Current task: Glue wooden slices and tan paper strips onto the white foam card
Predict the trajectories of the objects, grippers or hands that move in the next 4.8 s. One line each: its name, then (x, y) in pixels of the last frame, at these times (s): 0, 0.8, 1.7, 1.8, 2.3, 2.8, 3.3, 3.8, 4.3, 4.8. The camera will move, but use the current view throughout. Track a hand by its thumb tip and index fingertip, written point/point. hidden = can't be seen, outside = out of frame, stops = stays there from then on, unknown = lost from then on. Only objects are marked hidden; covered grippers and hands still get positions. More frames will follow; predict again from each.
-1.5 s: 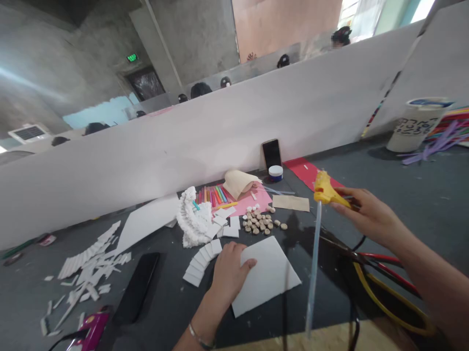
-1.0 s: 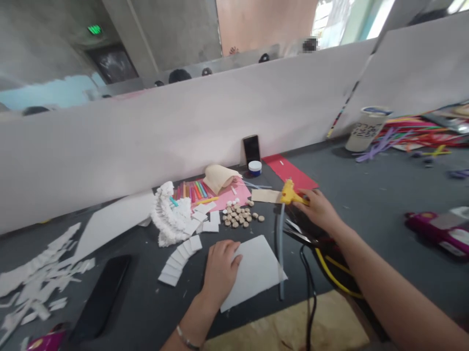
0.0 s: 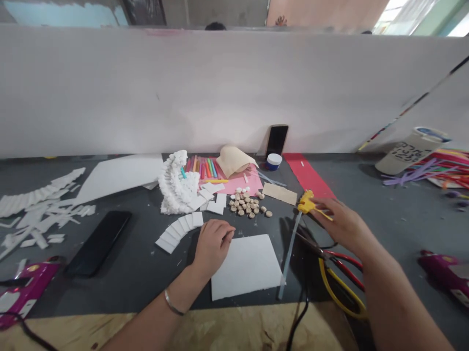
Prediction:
tan paper strip: (280, 193) (268, 196) (243, 256) (245, 255) (243, 256) (244, 256) (244, 256) (249, 256) (237, 259) (242, 258)
left hand: (231, 232)/(235, 232) (237, 238)/(234, 220) (226, 259)/(230, 262) (227, 260)/(230, 262) (231, 262)/(229, 265) (230, 256)/(223, 262) (229, 255)/(217, 262) (230, 262)/(241, 257) (231, 270)/(238, 266) (217, 267)/(231, 260)
right hand: (313, 212)/(309, 202) (269, 204)/(272, 206) (263, 257)/(260, 258) (264, 257)/(261, 258) (262, 262)/(262, 261) (263, 259)/(270, 260) (262, 255)/(274, 260) (262, 255)/(267, 244) (248, 282)/(241, 253) (253, 299)/(257, 258)

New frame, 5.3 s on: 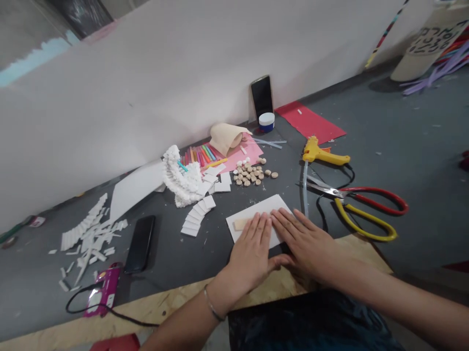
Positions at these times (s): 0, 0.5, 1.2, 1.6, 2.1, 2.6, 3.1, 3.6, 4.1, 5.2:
tan paper strip: (249, 223) (240, 223) (260, 220) (260, 222) (261, 220) (260, 218) (259, 213) (259, 227) (261, 223) (259, 223)
left hand: (290, 263)/(272, 220) (288, 261)/(266, 219) (254, 230)/(252, 227) (255, 226)/(252, 229) (258, 226)/(254, 228) (250, 223)/(250, 228) (251, 215)/(251, 216) (240, 228)/(242, 232) (243, 229)/(245, 231) (240, 226)/(240, 232)
right hand: (275, 253)/(270, 220) (275, 252)/(268, 219) (276, 224)/(271, 220) (271, 218)/(272, 218) (270, 218)/(272, 217) (271, 217)/(273, 218) (269, 209)/(273, 212) (280, 218)/(277, 221) (284, 217)/(280, 220) (281, 215)/(285, 219)

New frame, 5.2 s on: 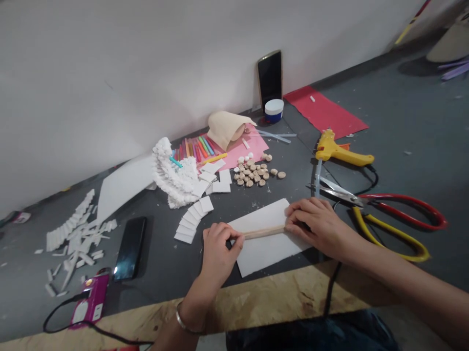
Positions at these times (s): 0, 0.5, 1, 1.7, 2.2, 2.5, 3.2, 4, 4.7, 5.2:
tan paper strip: (263, 232) (265, 231) (265, 230) (272, 230) (278, 230) (266, 234) stops
left hand: (241, 236)/(241, 242) (242, 234)/(240, 241) (241, 233)/(238, 240) (261, 244)/(268, 232) (299, 270)/(280, 230) (296, 268)/(280, 230) (253, 244)/(253, 245) (249, 233)/(250, 237) (253, 233)/(250, 238) (250, 238)/(252, 236)
right hand: (288, 225)/(293, 228) (289, 223)/(296, 226) (291, 223)/(298, 225) (292, 222)/(294, 223) (296, 220)/(292, 219) (294, 263)/(278, 234) (290, 234)/(283, 231) (283, 225)/(285, 227) (291, 232)/(278, 230) (294, 234)/(278, 233)

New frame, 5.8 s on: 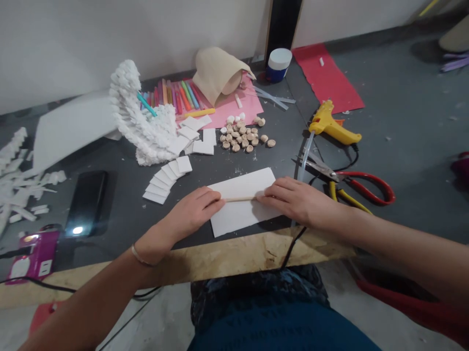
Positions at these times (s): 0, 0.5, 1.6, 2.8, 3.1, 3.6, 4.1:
tan paper strip: (239, 199) (244, 199) (239, 199) (247, 149) (246, 161) (243, 161) (240, 159)
left hand: (217, 205)/(225, 204) (223, 205)/(221, 207) (225, 198)/(224, 203) (237, 160)/(232, 165) (235, 161)/(229, 164) (234, 162)/(233, 164) (231, 160)/(231, 160)
right hand: (272, 204)/(257, 200) (279, 213)/(268, 207) (257, 194)/(258, 196) (264, 122)/(265, 136) (247, 143)/(251, 152) (242, 164)/(239, 165) (238, 163)/(235, 165)

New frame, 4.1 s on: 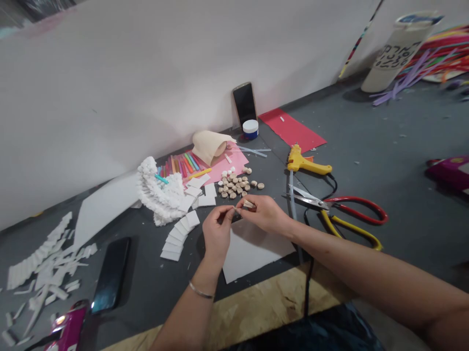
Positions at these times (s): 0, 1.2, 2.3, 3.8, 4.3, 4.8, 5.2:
tan paper strip: (241, 207) (249, 216) (247, 208) (248, 211) (247, 209) (248, 209) (250, 214)
left hand: (233, 209)/(234, 209) (246, 224)/(243, 227) (244, 216)/(239, 215) (248, 222)/(241, 218) (244, 216)/(240, 215) (244, 217)/(240, 216) (246, 225)/(244, 226)
right hand: (239, 211)/(238, 212) (247, 224)/(250, 223) (245, 216)/(248, 214) (244, 218)/(247, 217) (246, 216)/(247, 214) (246, 217)/(247, 217) (246, 225)/(252, 221)

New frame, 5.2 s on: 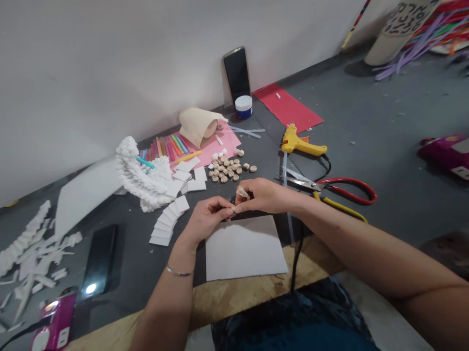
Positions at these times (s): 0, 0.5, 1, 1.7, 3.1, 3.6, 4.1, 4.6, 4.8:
tan paper strip: (239, 199) (240, 195) (239, 194) (227, 194) (229, 194) (230, 192) (231, 196) stops
left hand: (235, 209)/(233, 211) (237, 206)/(235, 201) (227, 197)/(227, 197) (218, 193)/(220, 192) (232, 197)/(232, 192) (230, 197)/(233, 186) (232, 199)/(233, 197) (234, 202)/(235, 198) (232, 200)/(232, 201)
right hand: (235, 209)/(240, 206) (233, 203)/(242, 197) (233, 205)/(240, 197) (231, 200)/(227, 194) (231, 195)/(235, 196) (232, 194)/(233, 196) (229, 198)/(234, 202) (226, 201)/(239, 200) (228, 198)/(240, 201)

